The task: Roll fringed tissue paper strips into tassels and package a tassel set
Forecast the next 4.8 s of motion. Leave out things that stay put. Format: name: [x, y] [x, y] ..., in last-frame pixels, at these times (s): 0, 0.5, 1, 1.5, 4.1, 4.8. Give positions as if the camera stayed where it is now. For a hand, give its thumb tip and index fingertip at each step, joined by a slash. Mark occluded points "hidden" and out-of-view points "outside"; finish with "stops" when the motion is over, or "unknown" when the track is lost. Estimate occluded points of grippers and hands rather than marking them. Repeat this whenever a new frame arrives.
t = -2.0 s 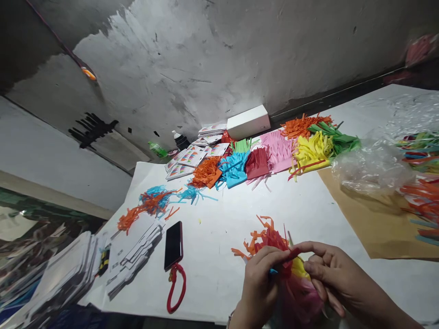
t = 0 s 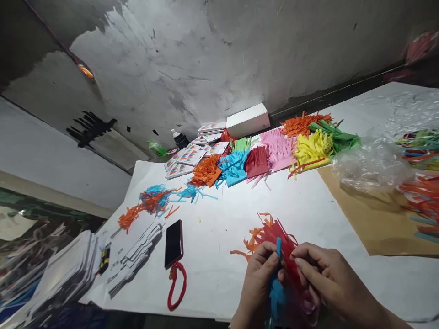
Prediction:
multicolored tissue tassel garland: [283, 267] [283, 267] [283, 267] [280, 264] [294, 265] [310, 281]
left hand: [279, 253]/[277, 257] [279, 253]/[278, 258] [279, 252]/[278, 258] [291, 262]/[291, 269] [254, 226]/[257, 224] [252, 241]/[263, 241]
right hand: [291, 259]/[291, 274] [290, 260]/[291, 276] [292, 262]/[292, 278] [292, 260]/[290, 265] [328, 256]/[324, 263] [327, 230]/[322, 237]

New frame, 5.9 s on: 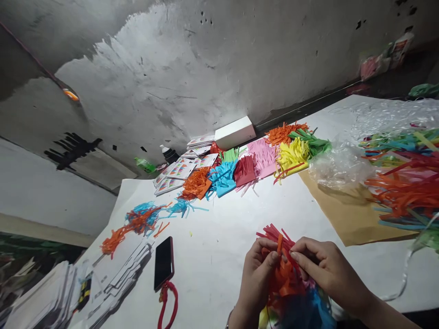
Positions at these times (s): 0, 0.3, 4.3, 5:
multicolored tissue tassel garland: [289, 285] [289, 285] [251, 229] [251, 229]
white garland string: [405, 279] [405, 279] [349, 282] [328, 297]
left hand: [278, 252]/[276, 250] [280, 255]/[278, 253] [242, 264]/[245, 249] [292, 295]/[288, 309]
right hand: [289, 252]/[292, 267] [289, 253]/[292, 267] [423, 246]/[420, 243] outside

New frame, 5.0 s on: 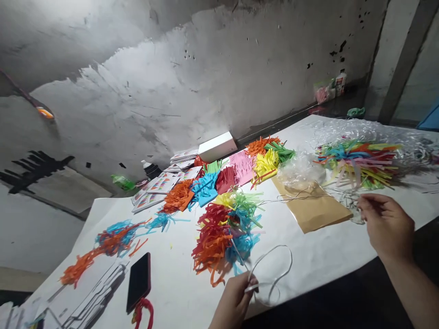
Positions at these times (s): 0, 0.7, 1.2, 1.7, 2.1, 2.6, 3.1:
multicolored tissue tassel garland: [226, 230] [222, 230] [213, 239] [226, 250] [239, 220] [257, 236] [261, 229]
white garland string: [274, 265] [272, 263] [183, 281] [192, 317] [221, 290] [212, 292] [210, 284]
left hand: [259, 280]/[256, 295] [228, 243]/[235, 242] [165, 243]/[173, 244] [174, 233]/[182, 234] [203, 211]/[210, 216] [277, 273]/[283, 278] [282, 270]/[285, 258]
right hand: [353, 198]/[354, 196] [248, 206]/[247, 201] [258, 198]/[253, 195] [266, 189]/[272, 192] [264, 175]/[266, 183] [263, 266]/[278, 274] [278, 260]/[282, 275]

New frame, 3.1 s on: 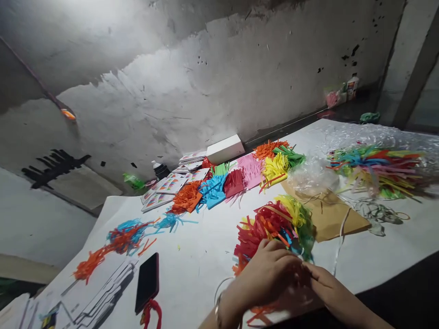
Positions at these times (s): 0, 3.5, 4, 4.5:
multicolored tissue tassel garland: [274, 236] hidden hidden [242, 228]
right hand: [294, 270]/[297, 286] [430, 191]/[434, 183] unknown

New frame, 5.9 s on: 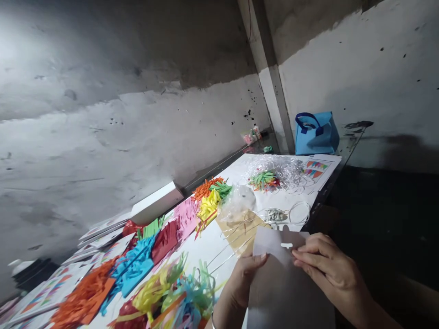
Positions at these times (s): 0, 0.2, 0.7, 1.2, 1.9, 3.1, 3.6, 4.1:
cardboard tassel package: [288, 283] [288, 284] [267, 286] [238, 293] outside [248, 320] [260, 311] outside
left hand: [269, 257]/[281, 253] [271, 253]/[281, 254] [242, 251]/[248, 247] [222, 309]/[227, 281] outside outside/[228, 311] outside/[219, 290] unknown
right hand: [301, 256]/[292, 258] [304, 254]/[293, 255] [336, 271]/[329, 256] outside [236, 308]/[224, 312] unknown

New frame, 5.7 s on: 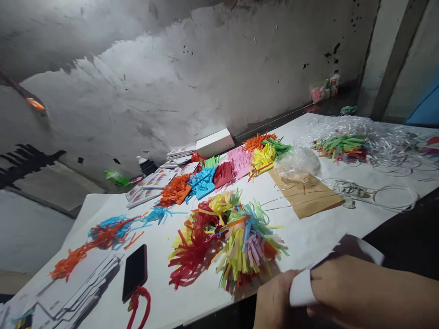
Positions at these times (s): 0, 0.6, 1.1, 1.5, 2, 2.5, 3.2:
cardboard tassel package: [333, 270] [301, 268] [296, 280] [299, 273] [295, 271] [294, 269] [294, 264]
left hand: [303, 295]/[298, 274] [270, 282]/[274, 264] [260, 272]/[267, 260] [266, 284]/[278, 275] [264, 267]/[260, 250] [261, 264]/[251, 251] [262, 264]/[256, 258]
right hand: [313, 297]/[304, 303] [316, 272]/[314, 280] [311, 257]/[308, 257] [313, 243]/[310, 245] [309, 249]/[307, 248] [308, 244]/[311, 243] [317, 251]/[318, 255]

